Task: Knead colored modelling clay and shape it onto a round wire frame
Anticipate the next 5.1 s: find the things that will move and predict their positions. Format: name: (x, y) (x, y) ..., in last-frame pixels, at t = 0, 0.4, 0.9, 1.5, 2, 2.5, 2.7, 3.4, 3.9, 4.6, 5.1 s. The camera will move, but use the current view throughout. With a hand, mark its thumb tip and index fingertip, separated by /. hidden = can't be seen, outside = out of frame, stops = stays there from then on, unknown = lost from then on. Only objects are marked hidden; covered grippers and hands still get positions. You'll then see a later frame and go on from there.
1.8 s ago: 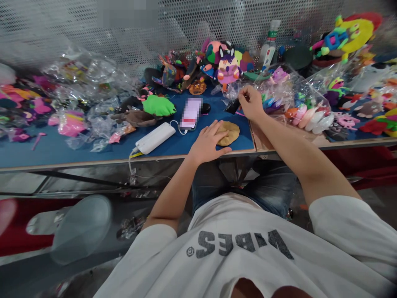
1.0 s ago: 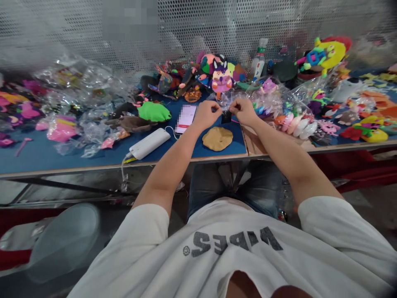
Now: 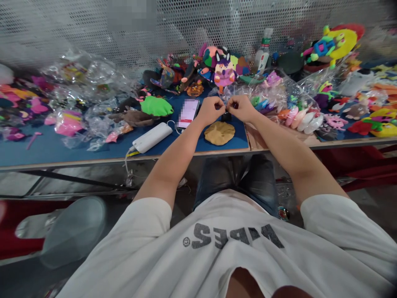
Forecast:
tan modelling clay: (220, 133) (220, 133) (218, 134) (214, 104) (216, 100) (221, 104) (224, 104) (220, 106) (219, 110) (219, 108) (223, 114)
black clay in clear bag: (226, 112) (226, 111) (256, 90) (256, 93) stops
left hand: (224, 108)/(224, 110) (226, 103)/(222, 107) (229, 125)/(226, 121) (207, 85)/(213, 90) (207, 85)/(217, 92) (220, 102)/(215, 94) (223, 101)/(218, 94) (220, 98)/(214, 92) (227, 102)/(227, 100) (221, 102)/(221, 90) (224, 106)/(228, 100)
right hand: (226, 108)/(229, 109) (225, 106)/(231, 107) (269, 83)/(268, 81) (221, 111)/(218, 102) (224, 102)/(231, 99) (223, 104)/(232, 104) (226, 103)/(232, 104) (233, 88)/(230, 95) (223, 110)/(221, 104) (229, 92)/(228, 96) (229, 92)/(229, 103)

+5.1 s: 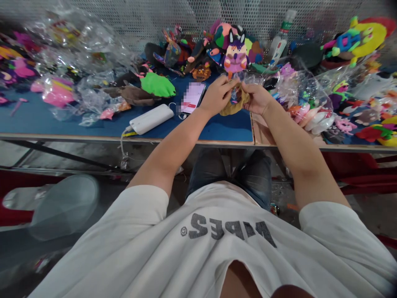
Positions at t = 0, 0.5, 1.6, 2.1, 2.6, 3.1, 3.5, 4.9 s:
tan modelling clay: (234, 100) (230, 103) (226, 102) (223, 97) (224, 97) (225, 89) (232, 93) (230, 104)
round wire frame: (234, 95) (233, 94) (227, 89) (223, 84) (222, 85) (221, 81) (226, 82) (226, 95)
left hand: (234, 94)/(238, 87) (227, 92)/(234, 82) (219, 84)/(219, 70) (214, 77)/(212, 63) (211, 75)/(214, 64) (229, 73)/(225, 64) (228, 68)/(225, 69) (225, 88)/(224, 90)
right hand: (242, 78)/(240, 91) (236, 88)/(240, 90) (230, 94)/(235, 99) (233, 91)/(235, 98) (229, 91)/(235, 98) (236, 86)/(235, 90) (230, 94)/(232, 87) (225, 117)/(230, 103)

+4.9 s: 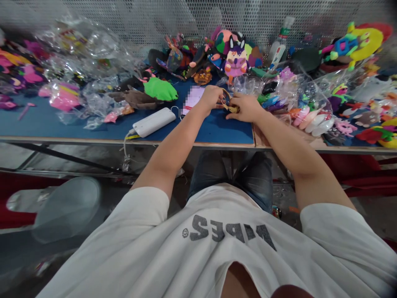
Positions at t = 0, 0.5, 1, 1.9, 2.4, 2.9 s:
tan modelling clay: (231, 107) (233, 104) (235, 74) (236, 69) (226, 69) (230, 76)
round wire frame: (226, 99) (228, 95) (226, 80) (226, 77) (224, 79) (223, 84)
left hand: (226, 91)/(225, 93) (232, 100)/(234, 98) (221, 85)/(223, 80) (222, 79)/(224, 75) (220, 82)/(222, 79) (223, 81)/(223, 82)
right hand: (226, 120)/(230, 106) (226, 117)/(233, 102) (249, 83)/(249, 88) (240, 84)/(237, 84) (260, 77)/(247, 80) (236, 92)/(231, 76)

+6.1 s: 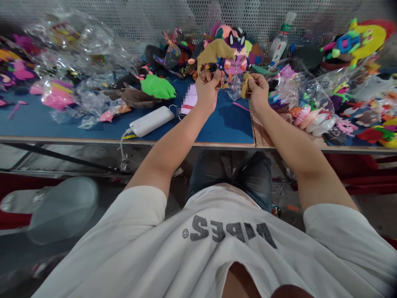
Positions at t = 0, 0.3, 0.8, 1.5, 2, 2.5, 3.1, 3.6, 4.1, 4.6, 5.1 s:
tan modelling clay: (215, 56) (217, 58) (216, 60) (211, 60) (211, 62) (225, 63) (218, 85) (215, 82) (215, 82) (211, 84) (222, 87)
round wire frame: (215, 70) (217, 71) (217, 71) (215, 71) (214, 71) (223, 74) (228, 89) (220, 75) (220, 75) (213, 69) (214, 71)
right hand: (250, 73)/(244, 80) (237, 86)/(234, 77) (228, 101)/(223, 91) (224, 102)/(221, 91) (226, 89)/(231, 87) (229, 86)/(230, 87) (240, 86)/(238, 85) (249, 74)/(247, 75) (252, 78)/(246, 80) (248, 77)/(247, 72) (232, 87)/(238, 87)

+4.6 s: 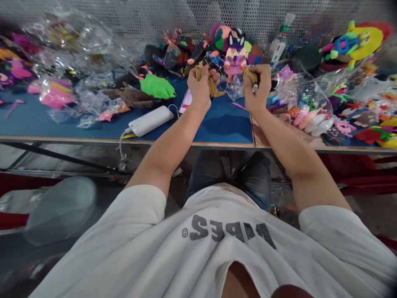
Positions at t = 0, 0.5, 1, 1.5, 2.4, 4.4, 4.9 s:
tan modelling clay: (211, 84) (222, 87) (237, 101) (257, 79) (256, 75) hidden (269, 74)
round wire frame: (213, 70) (213, 71) (226, 95) (227, 90) (228, 89) (230, 85) (216, 76)
left hand: (193, 52)/(207, 70) (200, 59)/(208, 68) (227, 74)/(227, 80) (222, 71)/(224, 79) (221, 72)/(224, 77) (231, 72)/(226, 78) (208, 63)/(209, 68)
right hand: (248, 77)/(247, 72) (231, 88)/(238, 87) (247, 81)/(249, 84) (258, 75)/(250, 72) (251, 78)/(245, 63) unknown

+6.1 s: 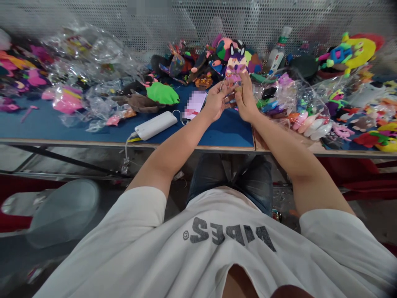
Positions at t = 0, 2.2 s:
tan modelling clay: (239, 91) (250, 94)
round wire frame: (231, 95) (212, 71)
left hand: (229, 80)/(233, 80) (213, 76)/(213, 74)
right hand: (237, 95)/(235, 75) (241, 100)/(248, 86)

